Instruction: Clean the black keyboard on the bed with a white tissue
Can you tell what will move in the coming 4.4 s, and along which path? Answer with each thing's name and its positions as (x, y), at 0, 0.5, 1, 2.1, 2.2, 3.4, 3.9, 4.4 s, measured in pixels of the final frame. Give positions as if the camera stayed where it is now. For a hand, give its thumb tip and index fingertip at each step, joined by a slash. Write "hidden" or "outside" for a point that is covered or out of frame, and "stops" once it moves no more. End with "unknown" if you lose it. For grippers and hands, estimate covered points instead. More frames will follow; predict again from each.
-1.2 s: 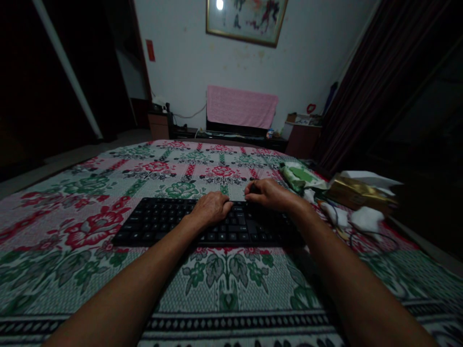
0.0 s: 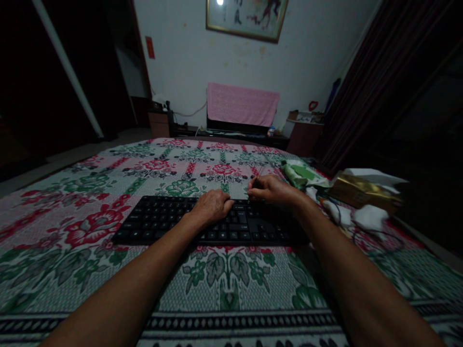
right hand: (247, 193)/(249, 193) (247, 191)/(249, 193) (247, 191)/(250, 193) (255, 180)/(252, 190) (255, 177)/(249, 187) (248, 182)/(250, 180) (255, 189)/(256, 185) (254, 194)/(252, 190)

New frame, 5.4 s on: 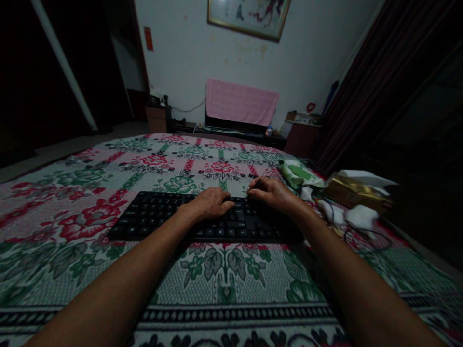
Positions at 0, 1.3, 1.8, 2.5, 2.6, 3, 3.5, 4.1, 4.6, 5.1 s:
small black-handled prying tool: (255, 184) (254, 184) (253, 183) (255, 183) (255, 183) (257, 183) (251, 180) (251, 182) (247, 187) (243, 189)
left hand: (233, 203)/(228, 205) (233, 204)/(229, 203) (233, 203)/(228, 204) (233, 203)/(229, 203) (233, 203)/(230, 203) (233, 203)/(230, 202) (239, 198)/(236, 198) stops
right hand: (249, 193)/(250, 189) (248, 192)/(247, 188) (248, 192)/(247, 188) (247, 190)/(249, 186) (247, 190)/(250, 186) (249, 188)/(252, 184) (242, 183)/(246, 180) (245, 184)/(245, 183) (234, 193)/(236, 194) (233, 193)/(236, 198)

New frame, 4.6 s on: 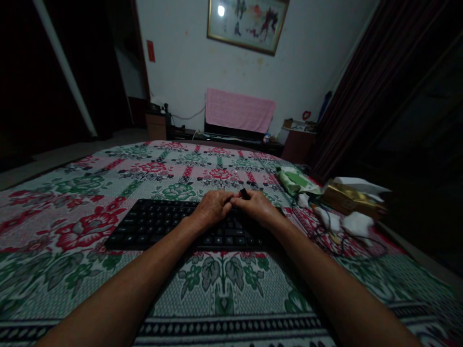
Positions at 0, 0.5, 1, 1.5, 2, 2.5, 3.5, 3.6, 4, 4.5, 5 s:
small black-handled prying tool: (245, 195) (241, 196) (258, 186) (249, 179) (247, 180) (250, 177) (253, 190) (253, 191) (247, 192) (244, 194) (243, 192)
black keycap: (233, 198) (233, 197) hidden hidden hidden (247, 182) stops
left hand: (230, 203)/(235, 201) (227, 204)/(235, 202) (225, 204)/(224, 205) (225, 204)/(224, 210) stops
right hand: (232, 201)/(234, 201) (231, 200)/(234, 205) (250, 187)/(251, 190) (247, 182)/(246, 181) (246, 183)/(244, 180) (249, 180)/(247, 175) (247, 192)/(247, 189) (245, 194)/(246, 189) (241, 199)/(241, 194) (239, 201)/(238, 198) (239, 200)/(238, 199)

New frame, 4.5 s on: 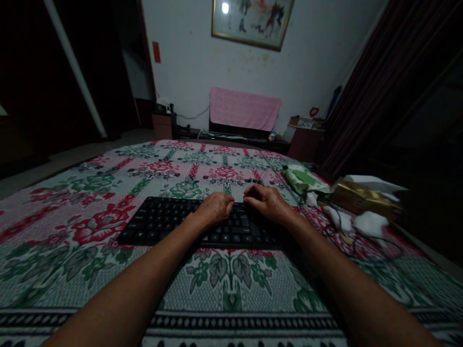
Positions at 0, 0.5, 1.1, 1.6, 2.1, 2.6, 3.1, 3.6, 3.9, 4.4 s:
left hand: (232, 202)/(231, 209) (231, 203)/(230, 209) (231, 203)/(230, 209) (231, 203)/(231, 209) (232, 203)/(236, 202) (238, 206)/(237, 205) (236, 204)/(235, 202) (234, 205)/(238, 200) (235, 201)/(238, 197) (234, 203)/(242, 196)

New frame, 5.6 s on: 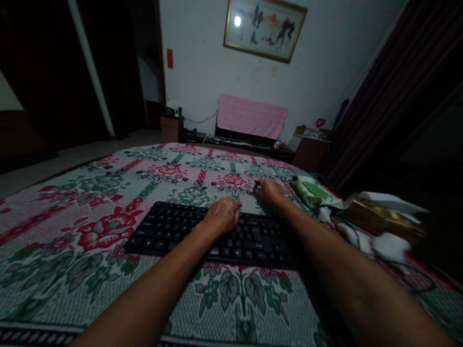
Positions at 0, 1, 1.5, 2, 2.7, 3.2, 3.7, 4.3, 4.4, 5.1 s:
small black-handled prying tool: (258, 184) (289, 186) (286, 201) (268, 197) (268, 195) (267, 198) (264, 200) (258, 200) (258, 200) (260, 197)
left hand: (236, 210)/(239, 208) (237, 211)/(240, 211) (244, 234)/(231, 213) (242, 258)/(233, 209) (246, 263)/(242, 209) stops
right hand: (257, 189)/(256, 186) (286, 187)/(276, 189) (280, 200)/(271, 199) (260, 199)/(258, 195) (262, 198)/(261, 194) (260, 201)/(259, 196) (257, 204)/(256, 197) stops

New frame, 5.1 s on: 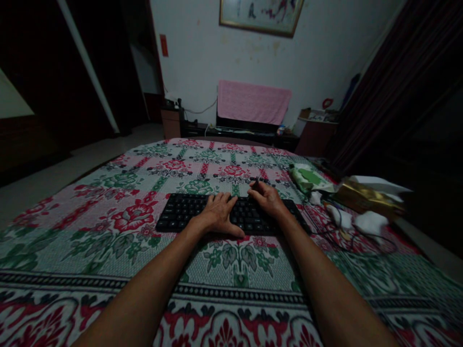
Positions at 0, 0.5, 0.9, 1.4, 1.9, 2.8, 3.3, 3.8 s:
small black-handled prying tool: (255, 186) (258, 184) (251, 185) (253, 184) (252, 188) (256, 185) (254, 173) (250, 174)
left hand: (243, 237)/(239, 199) (245, 236)/(238, 199) (239, 204)/(237, 192) (232, 200)/(234, 196) (235, 197)/(238, 191) (230, 198)/(232, 187) (229, 201)/(229, 200) (230, 201)/(229, 200)
right hand: (250, 191)/(249, 187) (251, 189)/(252, 186) (245, 189)/(246, 186) (245, 186)/(247, 183) (241, 192)/(241, 192) (244, 187)/(245, 191) (250, 178)/(249, 176) (249, 178)/(248, 175)

